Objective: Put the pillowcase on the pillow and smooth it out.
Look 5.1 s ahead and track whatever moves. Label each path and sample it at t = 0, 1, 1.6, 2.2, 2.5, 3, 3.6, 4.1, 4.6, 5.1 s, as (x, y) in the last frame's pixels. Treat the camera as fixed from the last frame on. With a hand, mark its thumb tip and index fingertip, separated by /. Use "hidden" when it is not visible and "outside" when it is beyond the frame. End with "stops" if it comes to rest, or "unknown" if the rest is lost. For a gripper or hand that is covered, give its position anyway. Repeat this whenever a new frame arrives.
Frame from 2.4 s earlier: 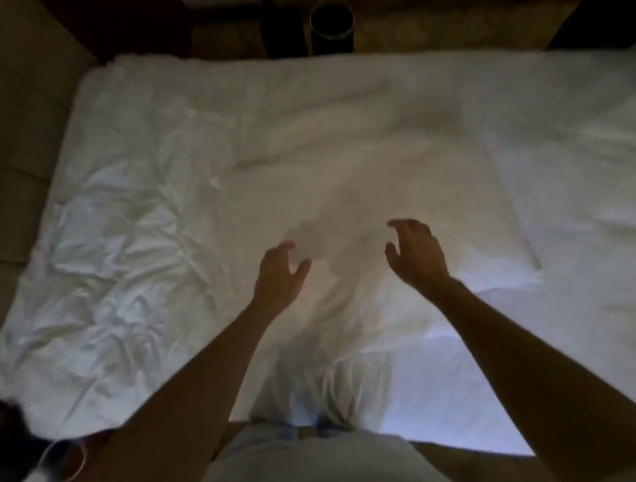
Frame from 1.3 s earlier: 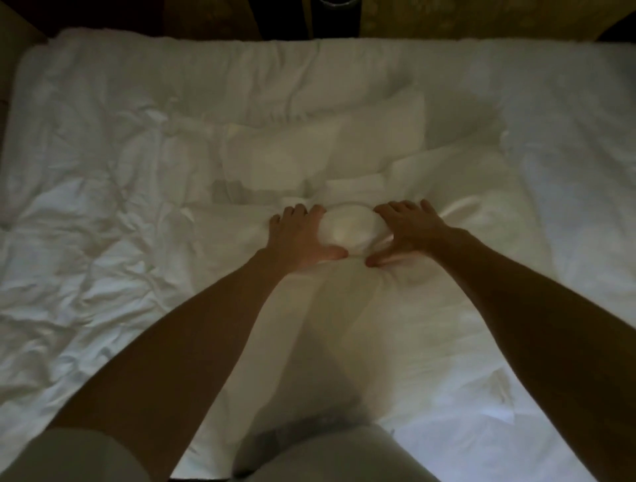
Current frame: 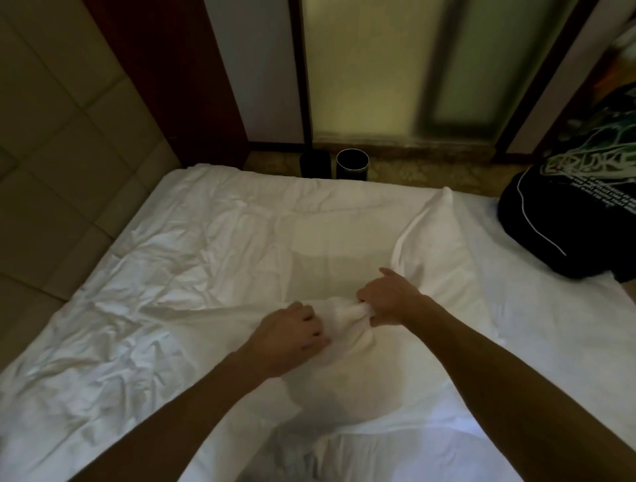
white pillow in pillowcase: (343, 358) (204, 353) (144, 389) (104, 417) (90, 430) (84, 421) (153, 391) (164, 383) (159, 374) (166, 371)
left hand: (330, 340)/(321, 332) (149, 288)/(149, 281) (92, 353)/(83, 339) (46, 367)/(47, 354) outside outside (82, 349)/(86, 335) (159, 365)/(160, 362) (158, 351)/(164, 335) (175, 353)/(204, 340)
right hand: (370, 320)/(364, 303) (218, 333)/(230, 298) (156, 356)/(168, 334) (79, 379)/(90, 354) (84, 363)/(68, 347) (98, 371)/(70, 360) (158, 358)/(161, 341) (207, 352)/(212, 344) (236, 346)/(229, 344) (247, 357)/(254, 344)

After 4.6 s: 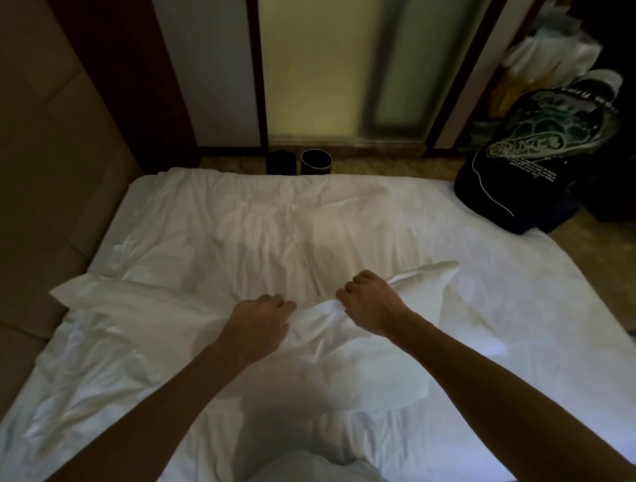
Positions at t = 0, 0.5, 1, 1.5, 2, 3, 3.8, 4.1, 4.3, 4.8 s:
white pillow in pillowcase: (288, 353) (298, 347) (296, 348) (294, 354) (308, 366) (283, 366) (294, 383) (276, 390) (241, 407) (143, 403)
left hand: (282, 331)/(286, 315) (307, 327)/(328, 310) (337, 339)/(337, 320) (339, 332)/(327, 301) (335, 350)/(316, 335) (315, 339)/(303, 334) (212, 331)/(202, 327) (136, 389)/(119, 387) (59, 447)/(41, 438) (12, 471)/outside
right hand: (361, 307)/(357, 307) (380, 312)/(379, 301) (415, 322)/(416, 318) (425, 354)/(428, 347) (474, 342)/(462, 304) (332, 343)/(336, 328) (388, 333)/(376, 318) (352, 301)/(339, 288) (316, 298)/(305, 284) (228, 283)/(219, 275)

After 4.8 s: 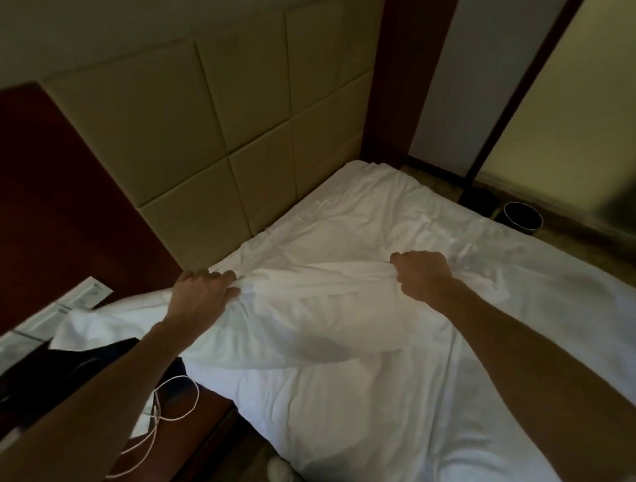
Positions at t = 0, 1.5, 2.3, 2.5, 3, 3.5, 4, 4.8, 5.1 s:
white pillow in pillowcase: (303, 313) (319, 278) (280, 260) (258, 237) (215, 206) (217, 212) (208, 212) (176, 226) (174, 226)
left hand: (232, 294)/(222, 290) (230, 272)/(221, 261) (167, 263)/(162, 252) (138, 262)/(133, 250) (105, 235)/(101, 226) (132, 265)/(112, 240) (118, 271)/(85, 252) (94, 300)/(60, 289) (82, 272)/(74, 261)
right hand: (402, 273)/(398, 263) (374, 237)/(370, 229) (375, 201)/(361, 194) (348, 177)/(334, 169) (270, 135)/(258, 131) (248, 160)/(241, 157) (224, 198)/(206, 191) (156, 263)/(134, 253) (174, 241)/(163, 234)

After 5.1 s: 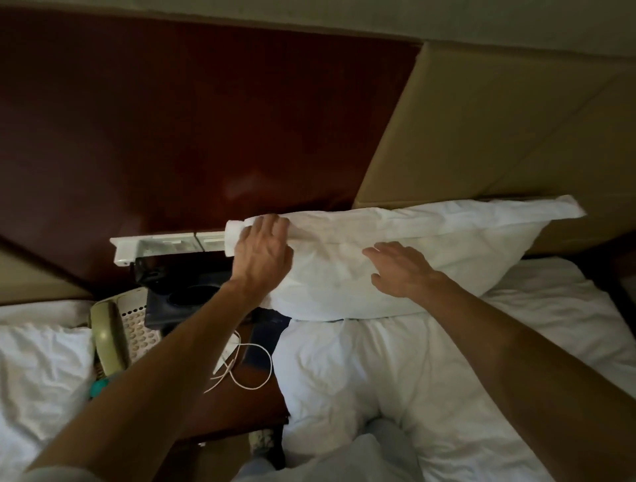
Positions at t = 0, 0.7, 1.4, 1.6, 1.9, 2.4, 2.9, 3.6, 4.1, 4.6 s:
white pillow in pillowcase: (388, 260) (393, 259) (381, 264) (375, 263) (395, 259) (413, 262) (424, 260) (399, 262) (390, 268) (378, 269)
left hand: (282, 245)/(282, 228) (206, 233)/(203, 240) (403, 236)/(401, 216) (449, 233)/(448, 214) (499, 225)/(498, 214) (534, 214)/(520, 202) (534, 203)/(538, 196) (473, 219)/(461, 206) (335, 247)/(336, 221) (326, 278)/(331, 247)
right hand: (374, 273)/(366, 251) (329, 253)/(310, 232) (455, 265)/(447, 247) (505, 252)/(508, 245) (562, 217)/(579, 199) (567, 220)/(557, 209) (588, 211)/(591, 197) (546, 226)/(545, 201) (456, 236)/(451, 209) (440, 316)/(438, 288)

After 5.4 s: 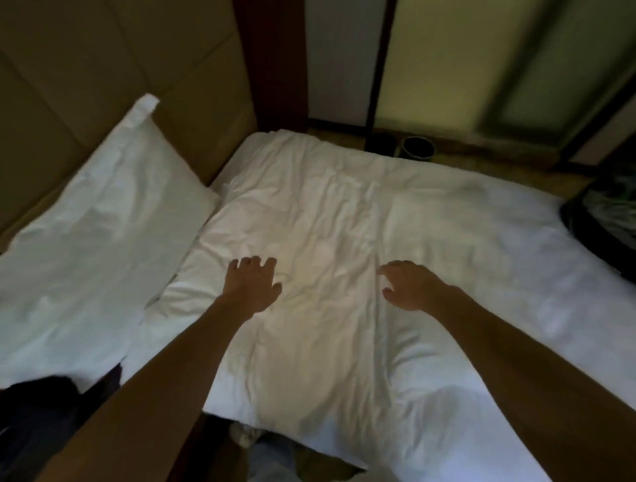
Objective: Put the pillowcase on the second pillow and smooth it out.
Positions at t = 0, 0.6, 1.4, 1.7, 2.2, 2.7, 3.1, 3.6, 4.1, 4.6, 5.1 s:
white pillow in pillowcase: (462, 288) (462, 288) (462, 288) (462, 288) (446, 264) (493, 278) (561, 301) (535, 338) (515, 346) (518, 343) (514, 325)
left hand: (281, 282)/(271, 259) (456, 325)/(440, 300) (500, 293)/(489, 278) (471, 292)/(467, 279) (467, 286)/(462, 278) (534, 265)/(558, 258) (576, 247)/(580, 239) (553, 292)/(555, 298) (538, 303)/(528, 296) (562, 301)/(555, 300) (525, 264)/(533, 266)
right hand: (384, 287)/(378, 267) (604, 418)/(601, 394) (571, 337)/(576, 329) (542, 320)/(547, 316) (519, 311)/(522, 314) (564, 271)/(562, 263) (634, 279)/outside (619, 367)/outside (596, 361)/(593, 345) (612, 389)/(606, 362) (590, 373)/(589, 367)

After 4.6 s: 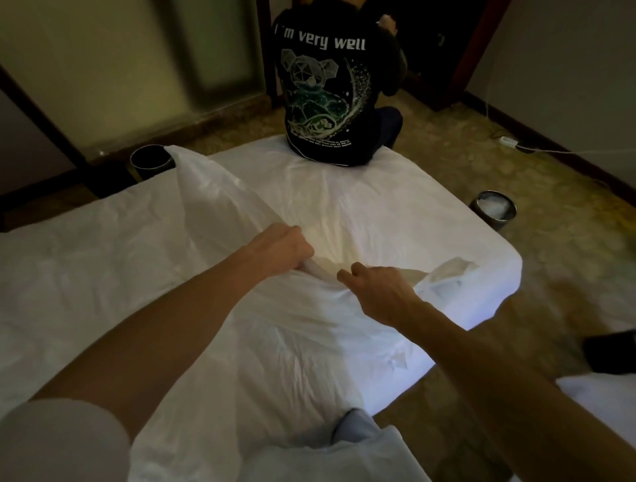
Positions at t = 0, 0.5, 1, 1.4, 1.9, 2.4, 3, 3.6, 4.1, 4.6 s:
white pillow in pillowcase: (303, 303) (292, 292) (288, 305) (287, 300) (296, 289) (300, 285) (299, 292) (289, 292) (287, 287) (295, 294)
left hand: (297, 253)/(295, 254) (257, 243)/(266, 237) (233, 283)/(234, 280) (202, 246)/(210, 240) (181, 221)/(173, 191) (163, 200)/(187, 179) (195, 217)/(201, 182) (290, 263)/(286, 249) (287, 259)/(277, 251) (285, 261)/(269, 251)
right hand: (361, 290)/(346, 276) (342, 296)/(340, 290) (283, 304)/(287, 274) (286, 300)/(286, 268) (305, 282)/(303, 255) (310, 289)/(300, 263) (308, 294)/(301, 266) (378, 278)/(380, 260) (422, 288)/(438, 276) (347, 262)/(351, 264)

